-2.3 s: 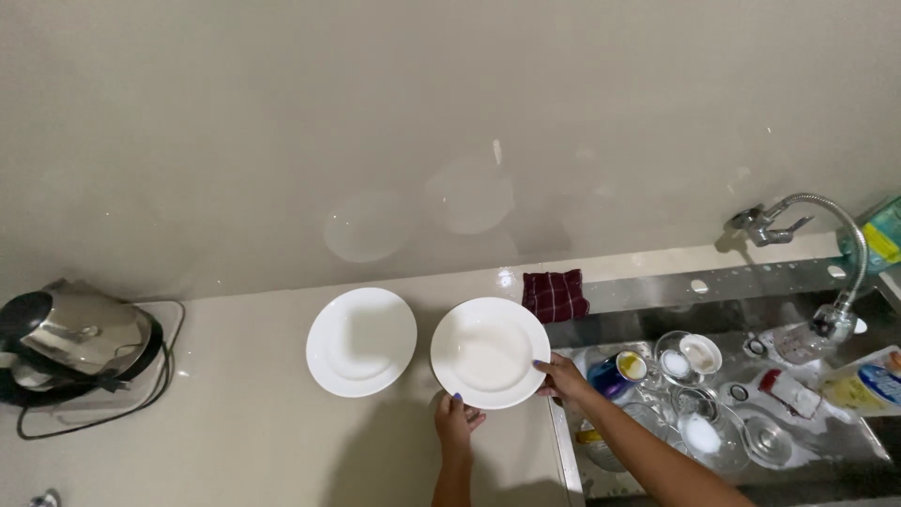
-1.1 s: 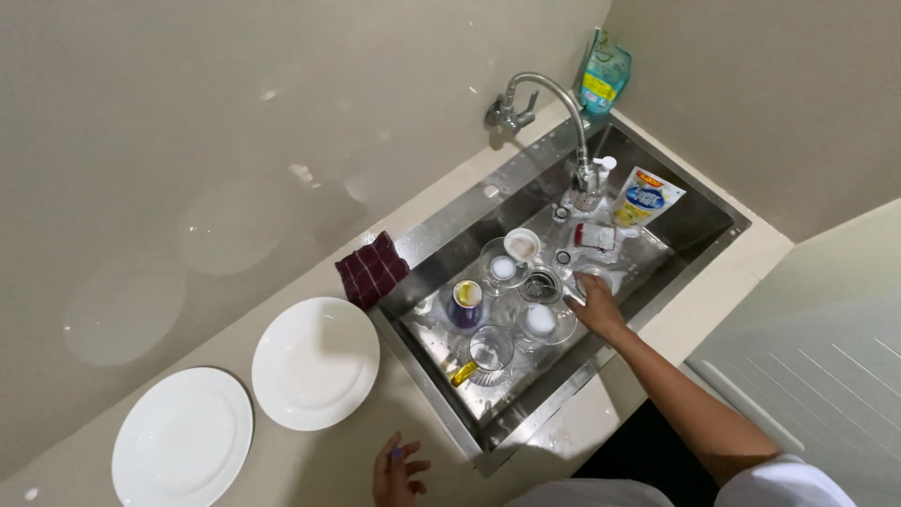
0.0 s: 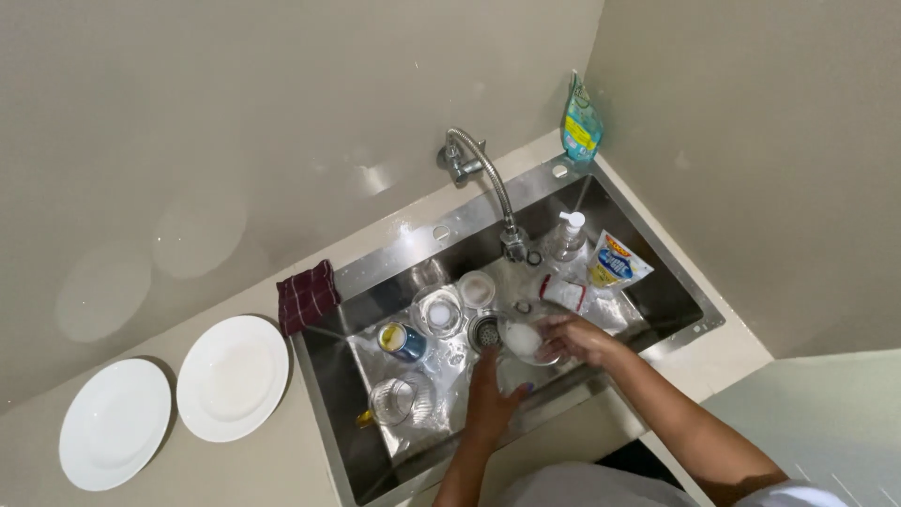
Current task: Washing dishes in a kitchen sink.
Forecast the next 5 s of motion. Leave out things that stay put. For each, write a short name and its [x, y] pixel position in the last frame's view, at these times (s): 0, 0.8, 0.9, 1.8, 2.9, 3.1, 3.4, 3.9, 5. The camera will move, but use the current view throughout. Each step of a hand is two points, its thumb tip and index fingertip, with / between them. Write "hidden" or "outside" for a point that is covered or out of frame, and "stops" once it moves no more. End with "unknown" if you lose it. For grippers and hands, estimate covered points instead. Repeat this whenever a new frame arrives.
clear stemmed cocktail glass: [524, 346] [511, 320] [502, 321] [500, 332] [509, 330] [511, 329] [495, 319] [515, 322] [505, 321]
red dish sponge: [563, 293] [557, 285] [556, 292] [511, 342] [502, 299] [514, 299] [510, 277] [498, 296] [514, 302]
left hand: [525, 383]/[495, 347] [494, 339]/[504, 354] [482, 341]/[499, 357] [520, 356]/[506, 342] [522, 346]/[508, 322] [526, 342]/[496, 315] [514, 340]/[495, 317] [518, 346]/[514, 325] [485, 316]/[501, 317]
right hand: [545, 335]/[534, 331] [541, 291]/[537, 292] [541, 293]/[538, 290] [528, 338]/[503, 341] [503, 308]/[490, 288] [503, 306]/[497, 291] [509, 289]/[501, 273] [503, 316]/[499, 312] [506, 327]/[501, 299]

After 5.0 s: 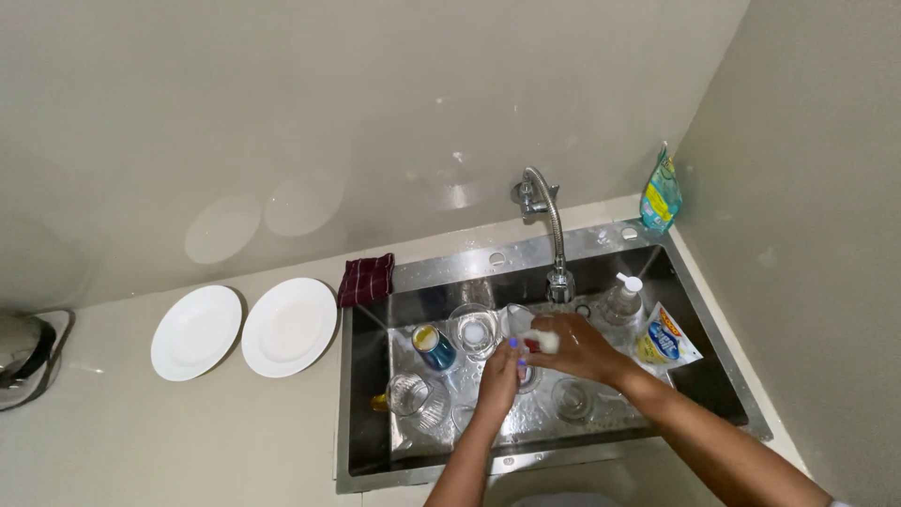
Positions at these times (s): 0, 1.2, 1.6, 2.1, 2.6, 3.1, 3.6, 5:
clear stemmed cocktail glass: [525, 355] [504, 355] [505, 352] [517, 375] [530, 353] [536, 351] [547, 345] [564, 378]
red dish sponge: [542, 341] [529, 332] [552, 311] [598, 369] [593, 377] stops
left hand: [515, 345]/[530, 352] [485, 350]/[526, 360] [479, 353]/[521, 356] [529, 399]/[523, 397] [553, 375]/[536, 346] [562, 373]/[548, 346] [556, 359]/[548, 343] [567, 330]/[577, 339]
right hand: [528, 362]/[533, 334] [506, 322]/[523, 323] [548, 312]/[564, 291] [603, 376]/[595, 356] [579, 309]/[556, 274] [564, 210]/[556, 174] [570, 244]/[562, 204] [583, 342]/[595, 318]

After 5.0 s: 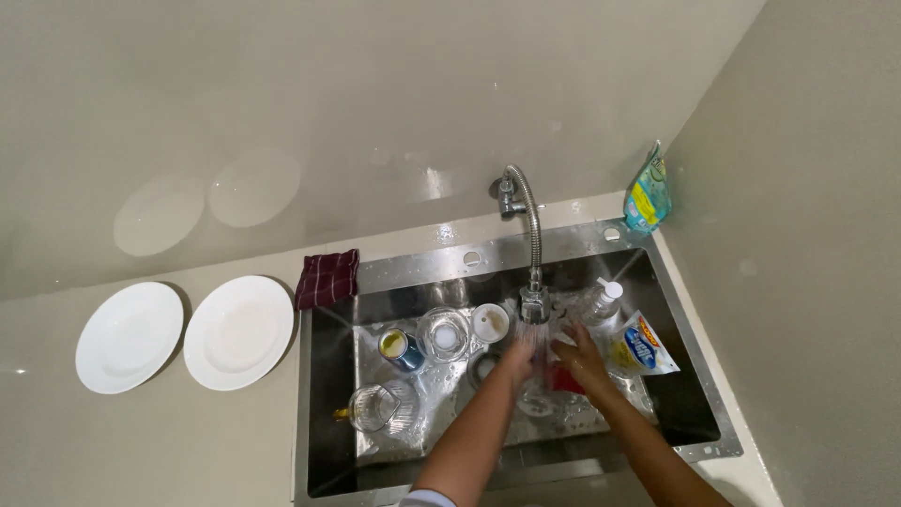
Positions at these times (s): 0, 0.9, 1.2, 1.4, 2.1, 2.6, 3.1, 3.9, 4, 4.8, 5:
clear stemmed cocktail glass: [535, 369] [525, 355] [537, 358] [550, 373] [530, 355] [547, 369] [526, 389] [510, 351] [510, 346] [536, 371] [529, 375]
left hand: [540, 322]/[550, 330] [489, 291]/[491, 300] [515, 301]/[524, 303] [544, 321]/[553, 325] [511, 336]/[526, 341] [526, 332]/[549, 339] [525, 338]/[528, 345] [524, 366]/[521, 357] [520, 365]/[516, 357] [525, 343]/[524, 353] [520, 350]/[518, 359]
right hand: [556, 339]/[569, 313] [540, 354]/[533, 350] [545, 350]/[535, 342] [559, 367]/[547, 356] [536, 343]/[527, 334] [563, 370]/[553, 351] [538, 417]/[513, 393] [520, 354]/[514, 349] [517, 346]/[508, 340] [550, 357]/[543, 346] [542, 358]/[536, 349]

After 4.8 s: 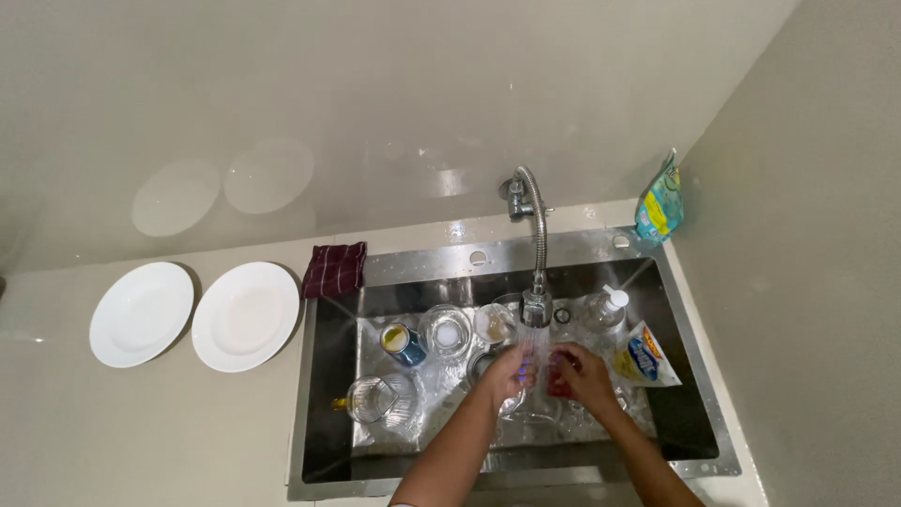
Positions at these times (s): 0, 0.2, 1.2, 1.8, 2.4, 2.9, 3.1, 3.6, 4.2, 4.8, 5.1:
clear stemmed cocktail glass: [543, 372] [536, 376] [520, 345] [528, 350] [501, 364] [511, 330] [500, 332] [452, 337] [246, 404] [99, 385] [101, 385]
chrome faucet lever: [543, 210] [543, 210] [543, 210] [543, 210] [533, 213] [534, 202] [539, 180] stops
left hand: [534, 343]/[531, 353] [528, 351]/[525, 359] [526, 364]/[523, 358] [517, 345]/[528, 366] [500, 377]/[496, 372] [503, 349]/[521, 358] [500, 340]/[523, 338] [461, 347]/[475, 353] [259, 394]/[250, 396] [115, 382]/[120, 382] [119, 377]/[128, 372]
right hand: [559, 358]/[553, 347] [551, 358]/[545, 350] [514, 339]/[505, 335] [549, 319]/[546, 303] [543, 233]/[536, 226] [551, 200]/[548, 197] [578, 252]/[585, 246] [538, 350]/[526, 338] [468, 375]/[459, 369] [283, 416]/[275, 408] [211, 396]/[198, 380]

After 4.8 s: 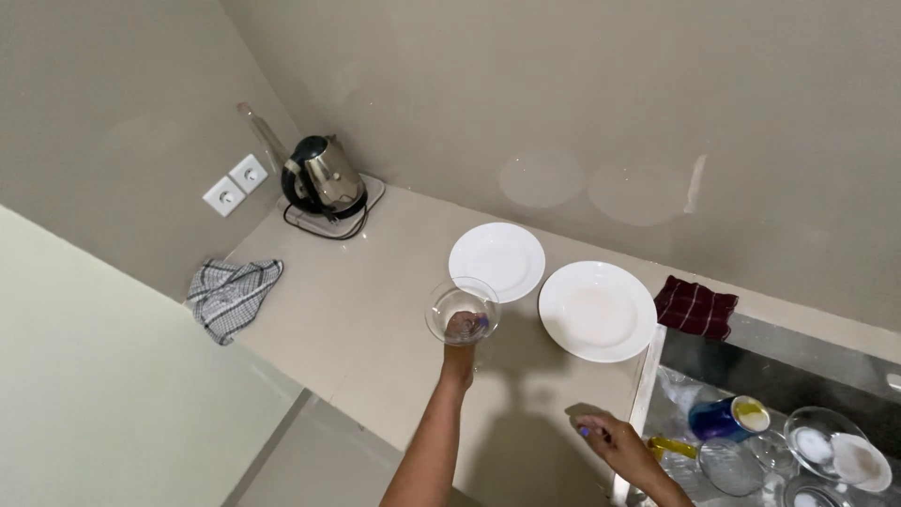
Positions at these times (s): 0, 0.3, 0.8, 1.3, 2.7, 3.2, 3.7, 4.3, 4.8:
clear stemmed cocktail glass: [463, 315] [450, 314] [460, 318] [457, 318] [459, 288] stops
clear footed dessert glass: [816, 442] [816, 442] [816, 442] [816, 442] [816, 442] [816, 442] [804, 441] outside outside
right hand: [586, 432]/[576, 418] [529, 373]/[520, 351] [482, 351]/[486, 327] [481, 353]/[486, 331] [691, 473]/[695, 448] outside/[847, 494] [814, 465]/[831, 466] outside outside

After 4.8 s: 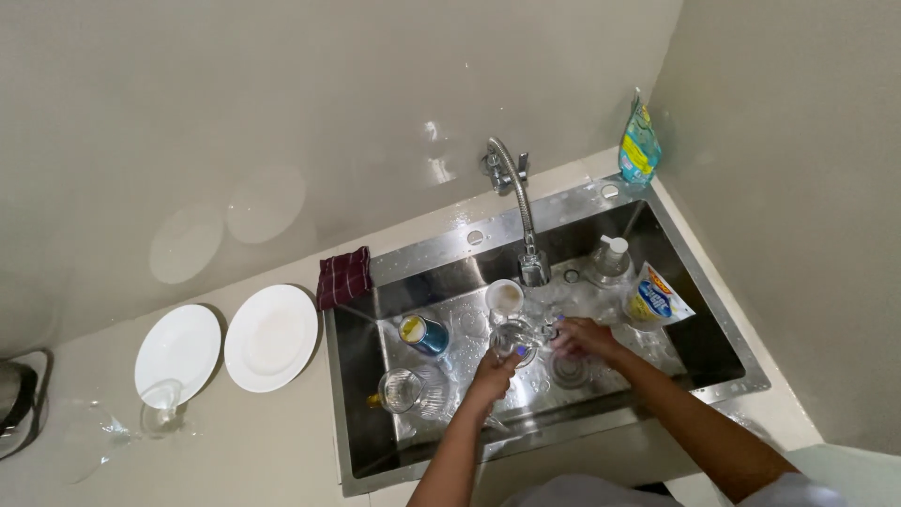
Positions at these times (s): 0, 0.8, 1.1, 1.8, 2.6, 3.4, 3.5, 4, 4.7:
clear footed dessert glass: [515, 342] [504, 350] [497, 356] [492, 365] [510, 364] [487, 338] [485, 343] [484, 345] [501, 360]
red dish sponge: [572, 335] [552, 324] [504, 349] [521, 365] [525, 342] [516, 293] [517, 307] [525, 310] [501, 348]
left hand: [522, 353]/[513, 348] [514, 375]/[498, 356] [516, 380]/[503, 365] [507, 391]/[498, 365] [527, 396]/[514, 360] [454, 347]/[500, 367] [451, 345]/[488, 376] [450, 345]/[489, 381] [522, 372]/[504, 364]
right hand: [560, 321]/[554, 325] [556, 316]/[543, 308] [503, 344]/[491, 332] [525, 357]/[507, 361] [506, 337]/[505, 331] [518, 311]/[517, 287] [511, 324]/[515, 300] [523, 316]/[522, 292] [508, 337]/[496, 332]

